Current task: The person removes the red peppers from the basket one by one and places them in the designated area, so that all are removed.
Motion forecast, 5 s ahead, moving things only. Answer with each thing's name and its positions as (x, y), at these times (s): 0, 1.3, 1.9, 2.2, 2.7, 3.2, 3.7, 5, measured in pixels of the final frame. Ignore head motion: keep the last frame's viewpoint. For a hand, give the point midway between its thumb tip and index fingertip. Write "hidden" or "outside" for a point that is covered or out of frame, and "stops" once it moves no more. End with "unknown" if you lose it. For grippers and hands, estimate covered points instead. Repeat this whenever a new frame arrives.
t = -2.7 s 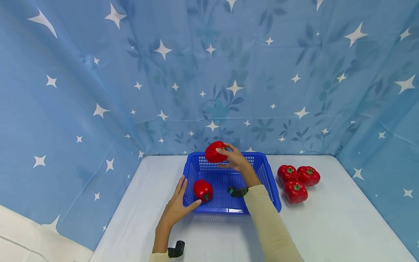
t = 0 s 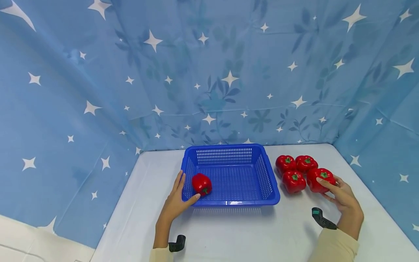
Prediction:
right hand: (331, 176) (323, 178) (327, 178) (338, 174) (321, 148) (244, 149) (215, 164) (203, 183)

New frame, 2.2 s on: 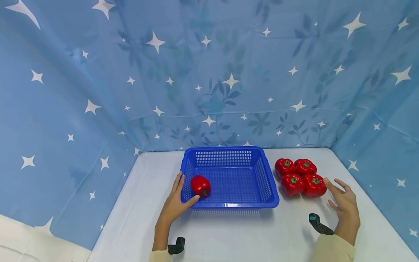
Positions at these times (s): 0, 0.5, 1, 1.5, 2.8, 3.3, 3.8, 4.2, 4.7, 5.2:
red bell pepper: (200, 186) (200, 186) (200, 186) (200, 186) (200, 187) (206, 178) (217, 160) (220, 156) (236, 153) (261, 162)
right hand: (337, 178) (320, 151) (244, 151) (215, 165) (202, 185) (209, 176) (220, 158) (227, 153) (242, 146) (266, 152)

